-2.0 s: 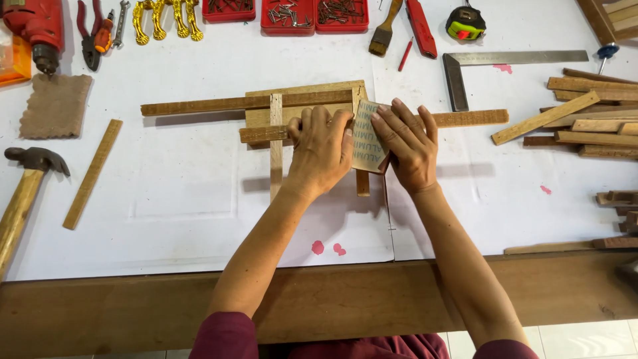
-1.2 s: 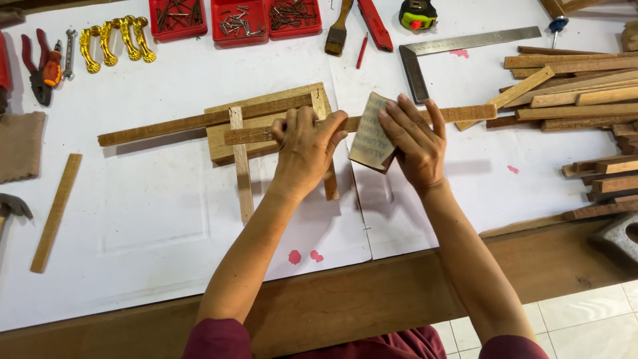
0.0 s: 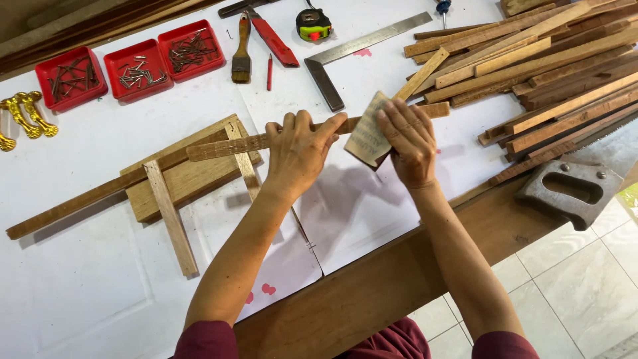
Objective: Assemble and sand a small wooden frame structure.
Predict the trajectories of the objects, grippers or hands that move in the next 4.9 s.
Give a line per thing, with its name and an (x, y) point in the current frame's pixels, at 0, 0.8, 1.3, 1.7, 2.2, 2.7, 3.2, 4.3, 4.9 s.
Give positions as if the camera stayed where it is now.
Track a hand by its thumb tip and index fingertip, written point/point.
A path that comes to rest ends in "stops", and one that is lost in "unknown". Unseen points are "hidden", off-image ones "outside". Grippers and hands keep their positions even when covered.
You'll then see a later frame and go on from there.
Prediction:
long thin wooden strip: (321, 131) (341, 126) (335, 126) (322, 127) (304, 131) (290, 120) (277, 120) (197, 154) (182, 175)
folded sandpaper with printed backing: (372, 131) (388, 126) (412, 121) (383, 123) (345, 125) (328, 115) (283, 117) (196, 155) (148, 185)
left hand: (334, 136)/(344, 117) (343, 124)/(354, 118) (335, 127)/(352, 118) (326, 125)/(334, 123) (329, 151)/(341, 116) (340, 145)/(317, 115) (295, 136)/(281, 109) (227, 169)/(197, 150) (176, 187)/(156, 184)
right hand: (389, 122)/(378, 113) (403, 121)/(396, 106) (421, 118)/(424, 100) (395, 118)/(391, 104) (351, 125)/(367, 83) (339, 118)/(368, 77) (309, 116)/(314, 110) (232, 144)/(243, 141) (215, 161)/(225, 157)

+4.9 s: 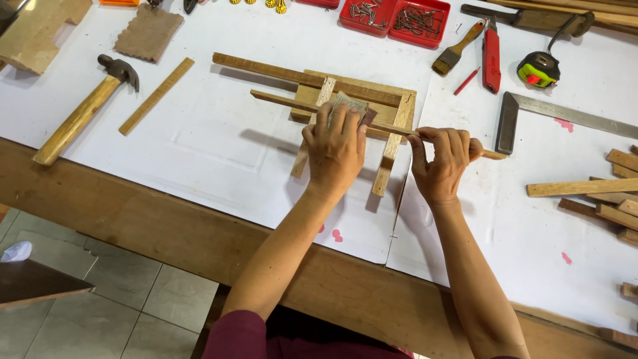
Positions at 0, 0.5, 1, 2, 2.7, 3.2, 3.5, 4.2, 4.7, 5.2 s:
long thin wooden strip: (377, 125) (358, 123) (341, 118) (288, 120) (264, 115) (250, 112) (240, 110) (233, 109) (238, 105) (221, 103)
folded sandpaper with printed backing: (351, 113) (350, 117) (310, 107) (266, 113) (224, 109) (209, 109) (216, 106) (178, 113) (163, 106) (168, 109)
left hand: (365, 129)/(357, 116) (366, 136)/(358, 121) (326, 125)/(314, 109) (283, 124)/(273, 108) (237, 118)/(232, 112) (223, 119)/(217, 111) (228, 119)/(221, 110) (191, 118)/(180, 114) (177, 115)/(165, 102) (186, 120)/(173, 106)
right hand: (408, 134)/(419, 138) (391, 130)/(403, 133) (381, 127)/(393, 125) (293, 122)/(294, 115) (269, 116)/(263, 109) (255, 115)/(250, 109) (242, 111)/(238, 105) (233, 111)/(230, 107) (217, 112)/(201, 101) (199, 112)/(180, 102)

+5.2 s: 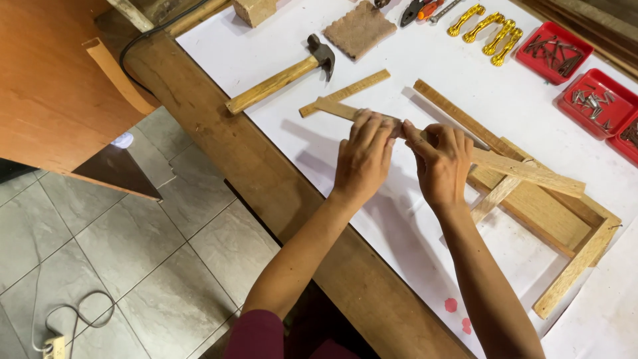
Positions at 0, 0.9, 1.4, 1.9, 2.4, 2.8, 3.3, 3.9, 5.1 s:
long thin wooden strip: (446, 146) (456, 147) (454, 147) (499, 158) (555, 178) (585, 191) (592, 206) outside outside
folded sandpaper with printed backing: (382, 125) (364, 117) (415, 133) (439, 153) (481, 174) (536, 194) (603, 233) (624, 257) outside
left hand: (393, 142)/(389, 124) (375, 129)/(370, 113) (423, 148)/(422, 131) (429, 148)/(435, 124) (473, 167)/(480, 137) (508, 178)/(513, 162) (525, 192)/(523, 180) (569, 223)/(572, 209) outside
right hand: (410, 140)/(403, 126) (417, 140)/(416, 126) (426, 147)/(438, 116) (465, 154)/(462, 136) (494, 176)/(494, 152) (545, 198)/(557, 172) (605, 237)/(637, 218) outside outside

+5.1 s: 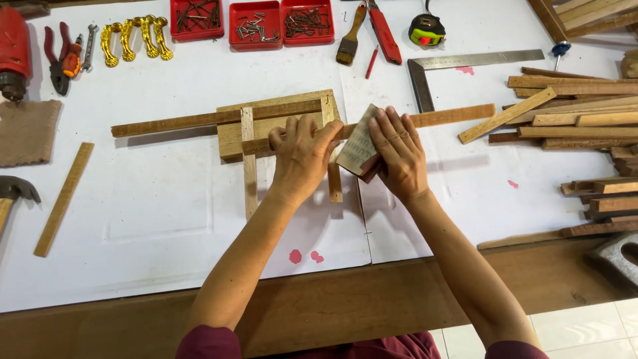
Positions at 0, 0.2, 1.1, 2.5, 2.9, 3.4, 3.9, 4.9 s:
long thin wooden strip: (369, 129) (370, 127) (384, 144) (383, 149) (352, 148) (336, 142) (310, 139) (276, 150)
folded sandpaper with printed backing: (363, 145) (394, 137) (443, 156) (432, 156) (388, 151) (342, 144) (284, 137) (221, 159)
left hand: (333, 141)/(340, 126) (337, 141)/(341, 126) (384, 153)/(393, 137) (391, 158)/(384, 145) (366, 163)/(358, 128) (340, 156)/(352, 116) (291, 157)/(288, 127) (246, 176)/(227, 156)
right hand: (372, 141)/(371, 119) (395, 138)/(402, 111) (456, 152)/(455, 133) (444, 155)/(441, 134) (396, 149)/(393, 128) (347, 148)/(358, 114) (316, 146)/(340, 102) (277, 158)/(270, 145)

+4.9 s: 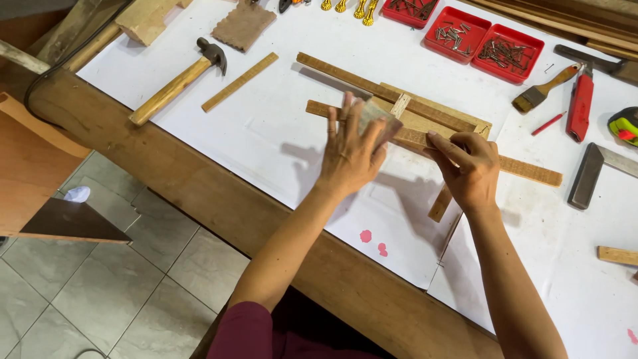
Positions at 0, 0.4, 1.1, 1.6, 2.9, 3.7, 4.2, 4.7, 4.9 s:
long thin wooden strip: (431, 142) (405, 139) (345, 123) (326, 106) (223, 67) (227, 74) (221, 73) stops
folded sandpaper with printed backing: (378, 123) (341, 122) (302, 119) (261, 114) (181, 93) (189, 95) (189, 85) (240, 78) (268, 78)
left hand: (387, 149)/(384, 123) (352, 145)/(344, 123) (307, 139)/(300, 118) (270, 130)/(258, 116) (198, 104)/(179, 80) (202, 104)/(188, 85) (204, 94)/(190, 75) (253, 94)/(243, 66) (279, 99)/(274, 69)
right hand: (425, 149)/(429, 135) (397, 147)/(394, 132) (341, 131)/(327, 118) (317, 110)/(305, 100) (220, 65)/(202, 61) (233, 73)/(211, 67) (218, 70)/(205, 56) (256, 81)/(238, 54) (283, 86)/(269, 56)

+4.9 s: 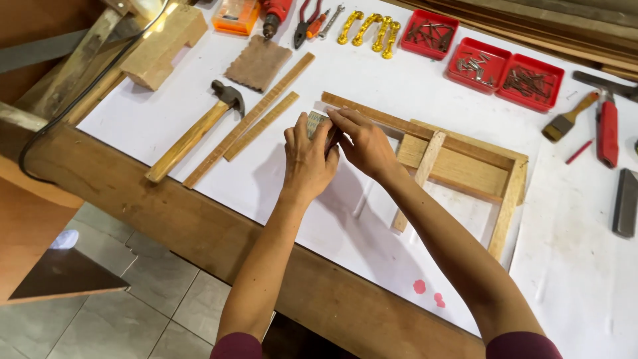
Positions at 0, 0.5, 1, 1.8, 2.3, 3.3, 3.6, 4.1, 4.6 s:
folded sandpaper with printed backing: (321, 129) (404, 133) (483, 153) outside outside outside outside outside hidden
left hand: (335, 151)/(331, 122) (429, 164)/(433, 134) (513, 191)/(528, 160) outside outside outside (567, 174)/(571, 161) (444, 169)/(446, 156) (341, 156)/(342, 146)
right hand: (340, 137)/(329, 109) (437, 155)/(438, 122) (528, 182)/(544, 152) outside outside outside (581, 178)/(590, 153) (456, 171)/(452, 153) (350, 155)/(340, 137)

